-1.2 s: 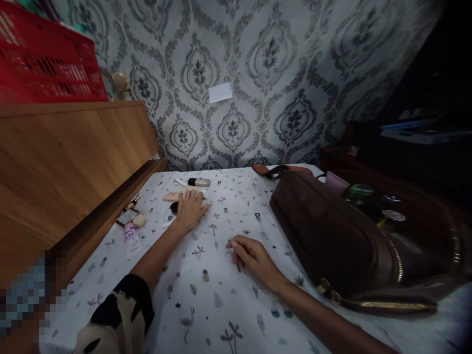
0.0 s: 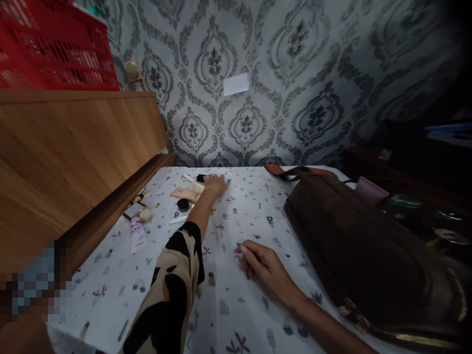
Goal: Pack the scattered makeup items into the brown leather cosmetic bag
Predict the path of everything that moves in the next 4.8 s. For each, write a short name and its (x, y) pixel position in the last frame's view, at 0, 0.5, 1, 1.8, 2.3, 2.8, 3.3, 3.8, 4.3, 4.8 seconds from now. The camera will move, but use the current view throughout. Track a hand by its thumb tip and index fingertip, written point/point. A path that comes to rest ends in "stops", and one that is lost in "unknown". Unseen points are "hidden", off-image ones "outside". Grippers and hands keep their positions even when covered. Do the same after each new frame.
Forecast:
foundation bottle with black cap: (206, 178) (213, 176) (229, 180) (249, 196) (264, 210) (274, 229) (268, 253) (257, 261) (260, 257) (261, 273)
left hand: (228, 186)/(224, 179) (225, 184)/(221, 177) (234, 183)/(231, 177) (251, 195)/(248, 191) (265, 213)/(263, 209) (263, 239)/(280, 230) (266, 258)/(275, 248) (252, 271)/(256, 254) (252, 265)/(253, 250) (261, 296)/(251, 285)
right hand: (238, 245)/(236, 259) (238, 246)/(236, 259) (240, 248)/(236, 259) (242, 246)/(239, 256) (241, 249)/(240, 260) (256, 259)/(262, 277) (279, 245)/(270, 232) (260, 273)/(256, 252) (269, 263)/(269, 246) (277, 253)/(270, 254)

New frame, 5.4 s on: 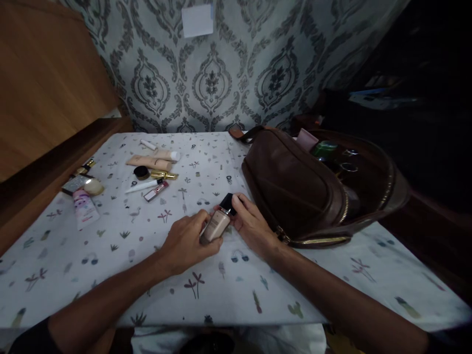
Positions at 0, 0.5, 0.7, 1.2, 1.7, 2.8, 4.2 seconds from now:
foundation bottle with black cap: (218, 219) (217, 213) (224, 203) (226, 218) (229, 210) outside (377, 199)
left hand: (218, 238)/(208, 232) (212, 228)/(208, 220) (216, 222)/(214, 204) (223, 243)/(226, 206) (227, 242)/(225, 203) (371, 272)/(372, 216) (343, 257)/(362, 239)
right hand: (232, 194)/(229, 204) (227, 201)/(222, 193) (234, 196)/(230, 184) (227, 201)/(225, 200) (233, 192)/(234, 195) unknown

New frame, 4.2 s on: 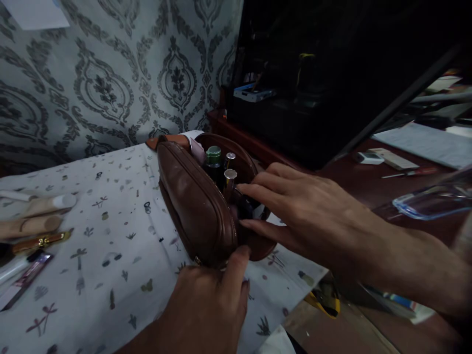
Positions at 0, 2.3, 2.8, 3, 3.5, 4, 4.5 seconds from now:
foundation bottle with black cap: (248, 206) (250, 215) stops
pink lip gloss tube: (25, 281) (25, 281) (25, 281) (25, 281) (25, 281) (25, 281) (40, 272)
left hand: (239, 280)/(251, 247) (224, 271)/(240, 240) (223, 270)/(240, 237) (223, 274)/(243, 236) (153, 298)/(170, 271) (76, 254)/(75, 234) (83, 265)/(46, 250)
right hand: (241, 214)/(239, 197) (258, 218)/(238, 201) (255, 214)/(235, 190) (256, 215)/(240, 202) (253, 255)/(224, 257) outside/(124, 339) (77, 308)/(113, 310)

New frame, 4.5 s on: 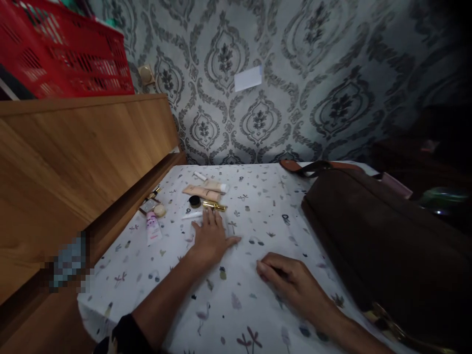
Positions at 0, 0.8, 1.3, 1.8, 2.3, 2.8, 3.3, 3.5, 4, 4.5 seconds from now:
pink lip gloss tube: (213, 223) (227, 222) (233, 231) (242, 245) (259, 254) (257, 244) (263, 243) (262, 246) (266, 255) outside
left hand: (238, 235)/(218, 212) (227, 225)/(223, 226) (238, 233)/(232, 236) (249, 248)/(241, 249) (268, 260)/(259, 261) (251, 223)/(249, 236) (256, 231)/(250, 233) (256, 233)/(250, 232) (259, 240)/(255, 238) (261, 239)/(259, 244)
right hand: (256, 261)/(269, 283) (257, 261)/(268, 284) (260, 261)/(268, 282) (262, 261)/(261, 267) (264, 256)/(264, 253) (267, 256)/(268, 251) (269, 251)/(266, 244) (271, 251)/(267, 247) (271, 264)/(269, 260) outside

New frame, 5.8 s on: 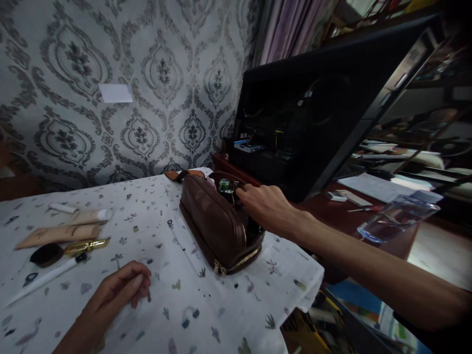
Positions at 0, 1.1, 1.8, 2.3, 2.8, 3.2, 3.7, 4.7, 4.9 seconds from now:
slim white tube with black cap: (46, 278) (46, 278) (46, 278) (67, 264) (93, 280) (140, 278) (144, 269) (142, 266) (146, 264)
left hand: (143, 271)/(151, 282) (149, 272)/(153, 283) (102, 252)/(100, 240) (70, 271)/(49, 279) (91, 284)/(82, 289) (143, 283)/(141, 281) (137, 267)/(129, 291) (140, 272)/(133, 271) (134, 264)/(126, 292)
right hand: (247, 200)/(242, 202) (240, 199)/(232, 199) (156, 282)/(150, 292) (140, 283)/(137, 297) (140, 282)/(137, 290) (142, 268)/(145, 272) (147, 259)/(152, 260) (152, 249)/(160, 257) (155, 247)/(161, 253)

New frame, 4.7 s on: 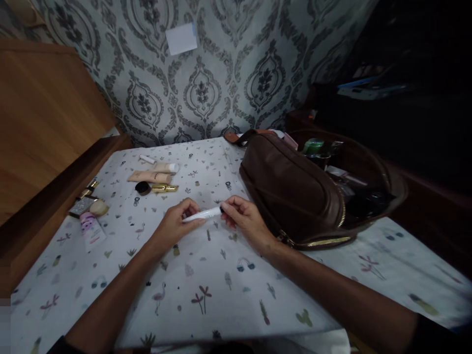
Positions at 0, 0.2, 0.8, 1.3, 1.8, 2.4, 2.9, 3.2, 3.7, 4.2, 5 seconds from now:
slim white tube with black cap: (205, 214) (208, 214) (202, 214) (252, 209) (436, 187) (384, 192) (374, 177) hidden hidden hidden hidden
brown leather cosmetic bag: (313, 189) (313, 189) (313, 189) (313, 189) (322, 194) (328, 195) stops
left hand: (206, 218)/(200, 216) (201, 210)/(195, 229) (205, 215)/(200, 218) (231, 204)/(231, 207) (342, 213)/(368, 195) (332, 214)/(362, 193) (324, 214)/(355, 193) (325, 213)/(353, 194) (330, 213)/(357, 194) (332, 215)/(356, 193) (334, 204)/(349, 182)
right hand: (219, 202)/(223, 212) (221, 201)/(223, 209) (223, 203)/(225, 207) (340, 215)/(341, 211) outside outside outside/(469, 160) (368, 135)/(353, 145) (317, 151)/(311, 150) (315, 153)/(313, 153) (314, 154)/(309, 152)

